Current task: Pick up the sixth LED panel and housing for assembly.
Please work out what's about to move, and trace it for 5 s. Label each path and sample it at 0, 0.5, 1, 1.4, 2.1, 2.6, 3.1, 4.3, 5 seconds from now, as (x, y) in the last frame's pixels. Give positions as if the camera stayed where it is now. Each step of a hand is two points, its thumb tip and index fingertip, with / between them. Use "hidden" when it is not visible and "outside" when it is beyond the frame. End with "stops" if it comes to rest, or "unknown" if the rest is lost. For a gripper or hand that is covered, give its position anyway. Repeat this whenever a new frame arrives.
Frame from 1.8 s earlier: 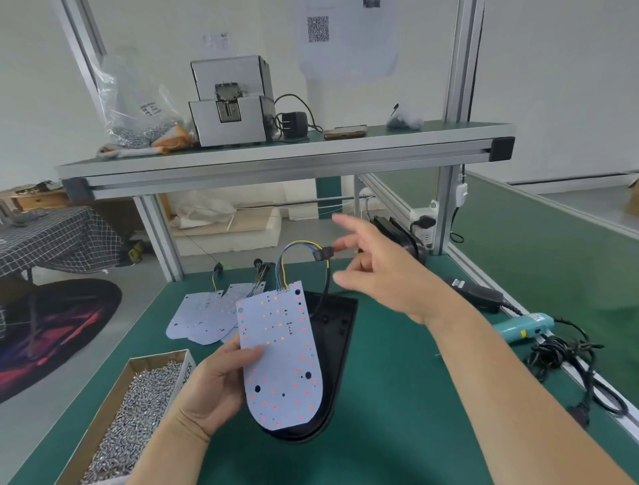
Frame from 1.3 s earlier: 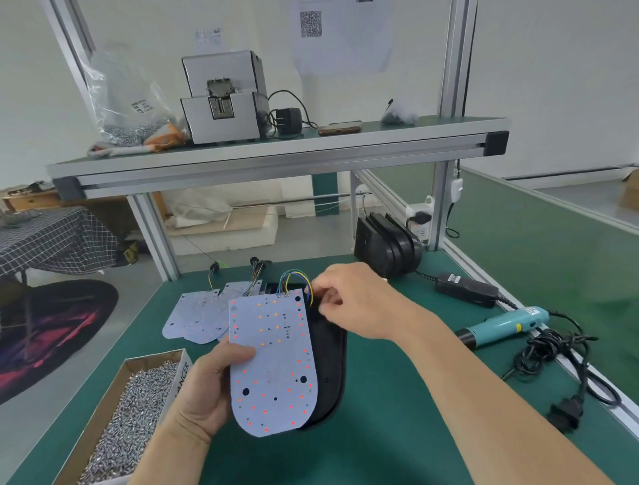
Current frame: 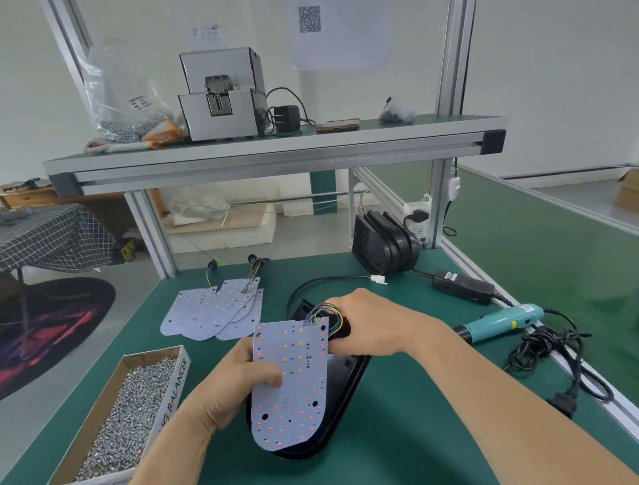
white LED panel with wires: (290, 383) (300, 396) (303, 386) (293, 390) (291, 386) (286, 399) (301, 390) (312, 375) (319, 393)
black plastic lamp housing: (340, 380) (351, 389) (351, 382) (349, 387) (349, 378) (347, 373) (353, 364) (310, 377) (317, 393)
left hand: (280, 384)/(299, 360) (291, 394)/(310, 378) (297, 386)/(322, 353) (283, 389)/(310, 357) (281, 387)/(307, 354) (271, 396)/(295, 361) (292, 379)/(304, 360) (287, 344)/(282, 319) (300, 348)/(304, 333)
right hand: (325, 340)/(331, 330) (331, 345)/(343, 338) (329, 327)/(343, 329) (328, 347)/(333, 340) (331, 333)/(317, 328) (338, 273)/(331, 333) (348, 294)/(348, 297) (332, 337)/(334, 293) (326, 368)/(314, 373)

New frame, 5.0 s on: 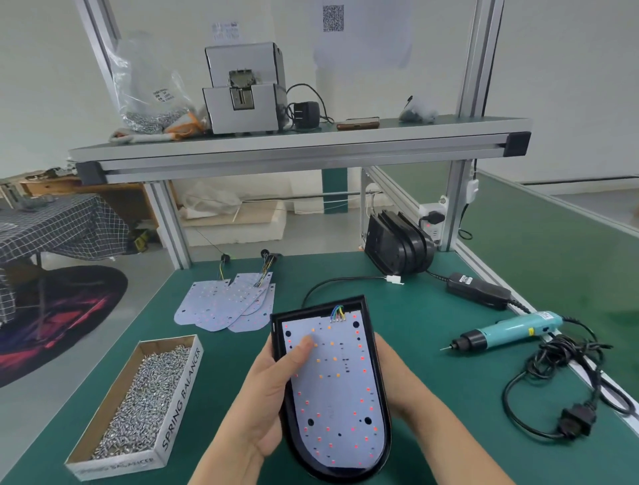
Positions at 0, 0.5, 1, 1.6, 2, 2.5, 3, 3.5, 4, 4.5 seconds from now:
black plastic lamp housing: (332, 388) (338, 398) (330, 394) (330, 400) (327, 379) (313, 393) (294, 402) (273, 399) (308, 389) (315, 412)
left hand: (316, 342)/(319, 328) (313, 337)/(321, 324) (310, 331)/(315, 322) (324, 346)/(318, 328) (314, 342)/(311, 315) (304, 374)/(301, 347) (276, 355)/(261, 347) (245, 339)/(255, 329) (277, 361)/(275, 344) (318, 372)/(335, 305)

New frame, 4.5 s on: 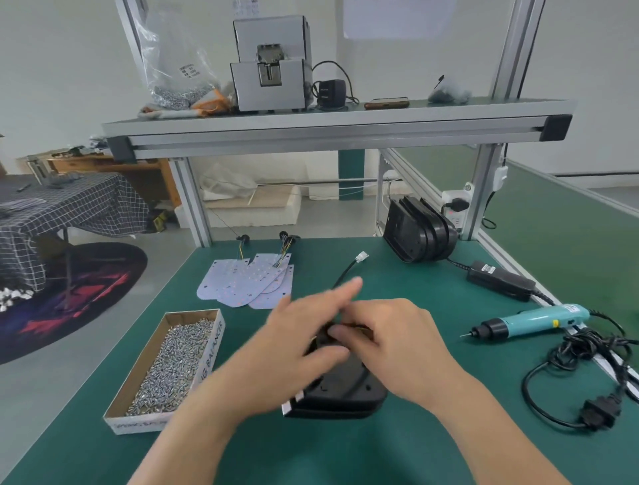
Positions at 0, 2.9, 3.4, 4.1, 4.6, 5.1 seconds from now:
white LED panel with wires: hidden hidden (364, 349) (364, 359) (376, 364) (365, 366)
black plastic lamp housing: (339, 385) (324, 358) (373, 334) (367, 344) (378, 348) (365, 366)
left hand: (343, 347)/(362, 284) (331, 316)/(339, 320) (353, 322)/(363, 305) (355, 333)/(371, 315) (360, 337)/(373, 318) (338, 318)/(341, 305)
right hand: (331, 324)/(342, 333) (348, 315)/(342, 306) (363, 346)/(354, 283) (364, 339)/(350, 310) (379, 342)/(374, 309) (382, 363)/(389, 352)

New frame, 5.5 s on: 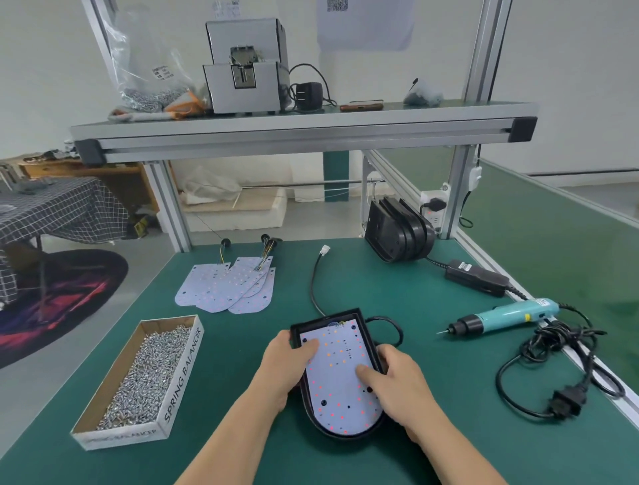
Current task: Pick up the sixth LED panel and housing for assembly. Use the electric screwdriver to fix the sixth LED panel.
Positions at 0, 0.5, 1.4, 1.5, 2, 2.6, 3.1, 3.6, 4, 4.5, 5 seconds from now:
white LED panel with wires: (340, 376) (340, 376) (340, 376) (340, 376) (340, 376) (358, 398) (365, 393) stops
teal electric screwdriver: (503, 316) (503, 316) (503, 316) (503, 316) (503, 316) (503, 316) (502, 318) (509, 320) (480, 301) (457, 291) (464, 278)
few small silver screws: hidden hidden hidden hidden hidden (339, 364) (346, 368) (343, 370) (344, 372) (353, 374) (355, 366)
left hand: (315, 336)/(311, 335) (168, 361)/(167, 364) (153, 364)/(154, 370) (148, 358)/(154, 362) (143, 355)/(151, 359) (356, 338)/(362, 336) (359, 346)/(363, 344) (358, 347)/(362, 346) (364, 352)/(369, 344) (367, 359)/(366, 350) (365, 358)/(367, 350)
right hand: (360, 368)/(367, 372) (361, 368)/(366, 372) (361, 366)/(364, 367) (361, 367)/(364, 368) (361, 366)/(364, 368) (361, 365)/(377, 375) (490, 298)/(490, 312) (490, 320)/(539, 311) (490, 275)/(459, 276) (436, 265)/(443, 267) (439, 254)/(447, 263)

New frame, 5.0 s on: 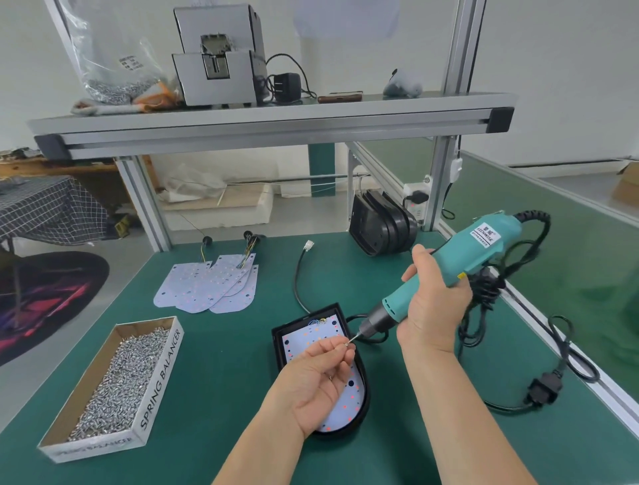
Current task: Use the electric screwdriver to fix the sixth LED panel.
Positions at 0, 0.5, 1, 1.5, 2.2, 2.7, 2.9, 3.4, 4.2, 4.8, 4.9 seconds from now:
teal electric screwdriver: (442, 270) (439, 272) (446, 270) (447, 246) (374, 249) (368, 251) (358, 249) (350, 247) (481, 294) (436, 308) (433, 309)
few small silver screws: (337, 362) (336, 366) (356, 346) hidden hidden hidden hidden hidden hidden (292, 401) (297, 402)
left hand: (348, 354)/(348, 345) (347, 355)/(348, 346) (353, 353)/(356, 344) (325, 334)/(323, 324) (342, 340)/(325, 343) (341, 341)/(325, 339) (342, 340)/(326, 338) (346, 340)/(329, 342) (291, 374)/(302, 353) (306, 388)/(321, 380) (302, 397)/(323, 386)
right hand: (418, 247)/(426, 255) (413, 251)/(420, 261) (420, 250)/(429, 261) (419, 231)/(427, 241) (352, 240)/(360, 256) (346, 244)/(353, 254) (336, 245)/(346, 258) (329, 246)/(347, 260) (452, 265)/(460, 280) (405, 278)/(406, 292) (403, 279)/(405, 292)

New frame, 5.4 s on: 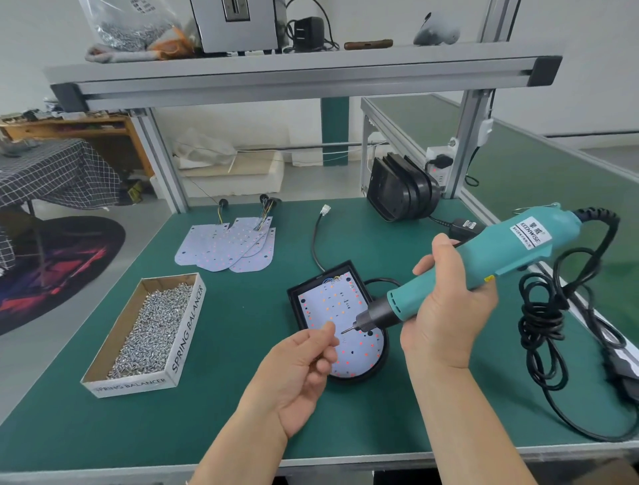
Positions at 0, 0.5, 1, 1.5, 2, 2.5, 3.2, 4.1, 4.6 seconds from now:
teal electric screwdriver: (473, 262) (481, 262) (477, 259) (478, 259) (481, 269) (487, 266) (445, 251) (413, 253) (404, 248)
few small silver screws: (333, 343) (345, 335) (342, 334) (346, 332) (349, 329) hidden hidden hidden hidden
left hand: (335, 326)/(336, 342) (344, 346)/(349, 336) (343, 346)/(348, 333) (347, 340)/(345, 329) (353, 337)/(349, 315) (296, 325)/(295, 328) (339, 320)/(332, 317) stops
right hand: (437, 236)/(439, 249) (444, 236)/(448, 246) (439, 233)/(444, 245) (444, 233)/(447, 246) (454, 238)/(464, 256) (461, 237)/(470, 254) (409, 240)/(410, 254) (377, 247)/(385, 261) (372, 244)/(390, 271)

